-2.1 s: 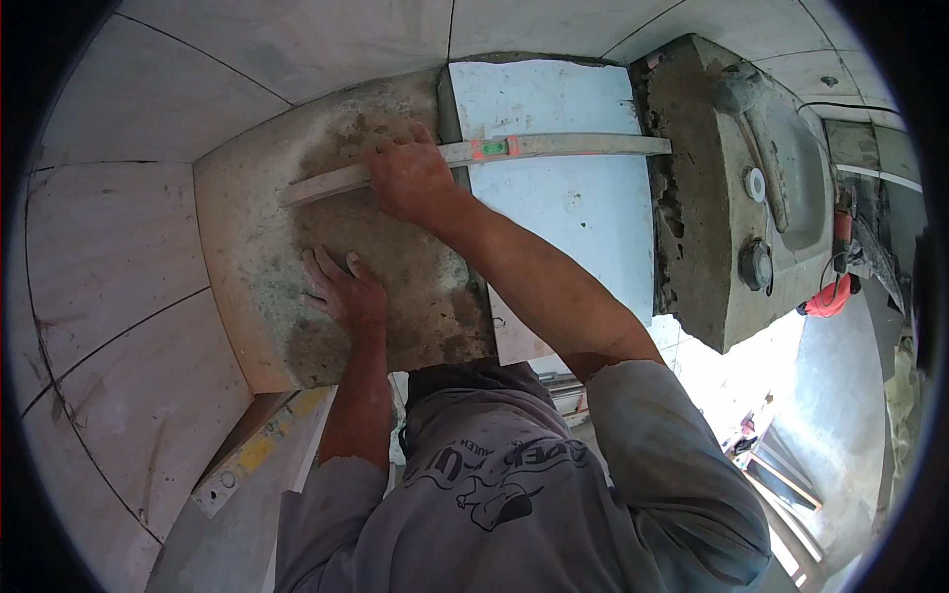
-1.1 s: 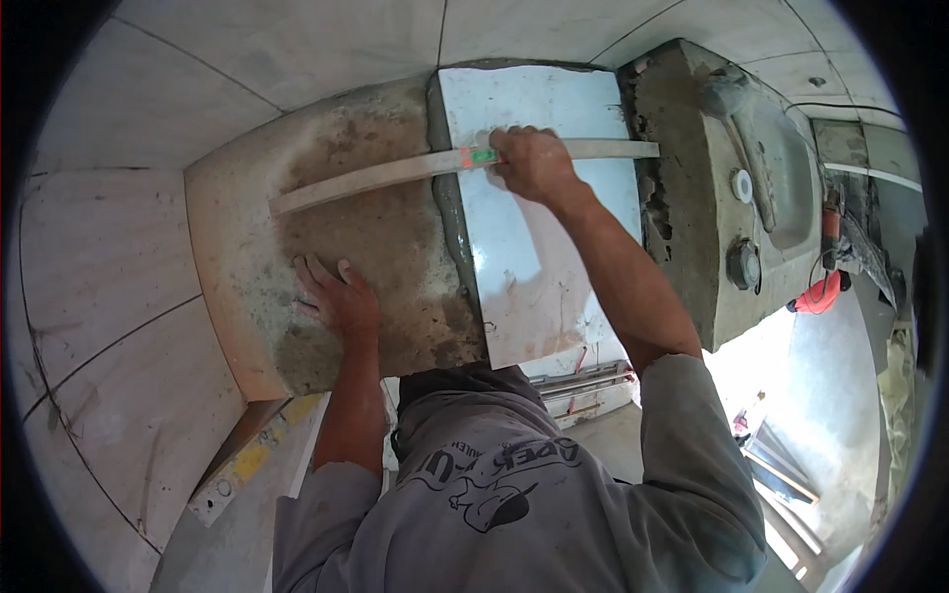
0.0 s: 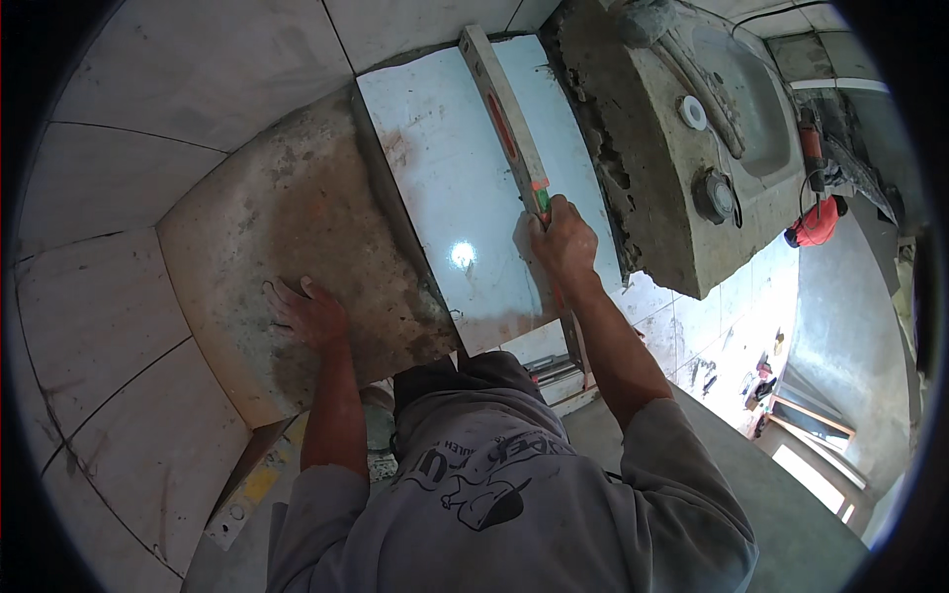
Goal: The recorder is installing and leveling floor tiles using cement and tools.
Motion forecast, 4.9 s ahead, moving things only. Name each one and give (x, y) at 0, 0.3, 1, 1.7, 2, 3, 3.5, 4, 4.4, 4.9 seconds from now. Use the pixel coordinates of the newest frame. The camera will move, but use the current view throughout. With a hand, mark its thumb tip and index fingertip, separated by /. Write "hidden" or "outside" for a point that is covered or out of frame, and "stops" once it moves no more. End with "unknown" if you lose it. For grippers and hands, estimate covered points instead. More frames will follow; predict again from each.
gray rubber mallet: (670, 56) (670, 56) (670, 56) (670, 56) (670, 56) (712, 86) (578, 197) (593, 187) (581, 199) (584, 184)
left hand: (307, 282)/(275, 282) (305, 281)/(274, 282) (304, 278)/(270, 281) (301, 279)/(267, 283) (305, 275)/(270, 279) (493, 219)/(468, 153) (492, 212)/(461, 134) (472, 209)/(452, 134) (483, 207)/(453, 134) (502, 216)/(463, 138)
right hand: (532, 218)/(552, 215) (528, 221)/(552, 208) (584, 225)/(585, 221) (575, 225)/(577, 222) (587, 190)/(590, 181) (687, 73)/(702, 63) (574, 222)/(574, 229) (590, 221)/(586, 223) (577, 224)/(578, 231) (582, 215)/(583, 223)

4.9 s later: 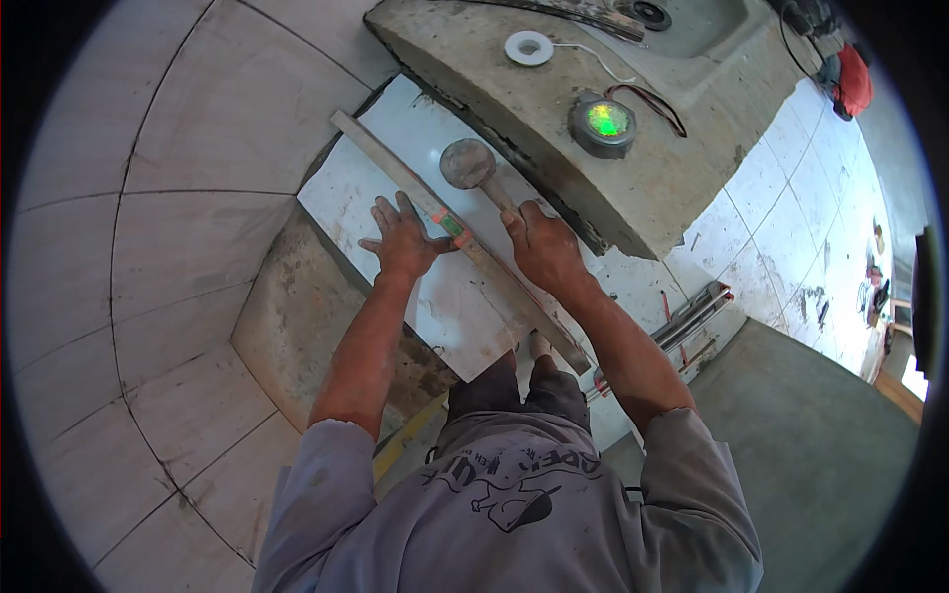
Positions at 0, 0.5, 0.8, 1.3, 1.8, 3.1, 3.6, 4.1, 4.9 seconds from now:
long metal spirit level: (451, 225) (451, 225) (451, 225) (451, 225) (435, 248) (447, 276) (449, 240) (452, 240) (460, 236)
gray rubber mallet: (491, 188) (495, 193) (505, 192) (554, 234) (591, 240) (582, 282) (587, 291) (573, 281) (593, 321)
right hand: (505, 219)/(523, 221) (508, 223)/(520, 221) (521, 216)/(532, 213) (570, 261)/(580, 262) (600, 267)/(608, 273) (589, 306)/(591, 325) (591, 314)/(591, 325) (575, 306)/(582, 318) (582, 347)/(586, 354)

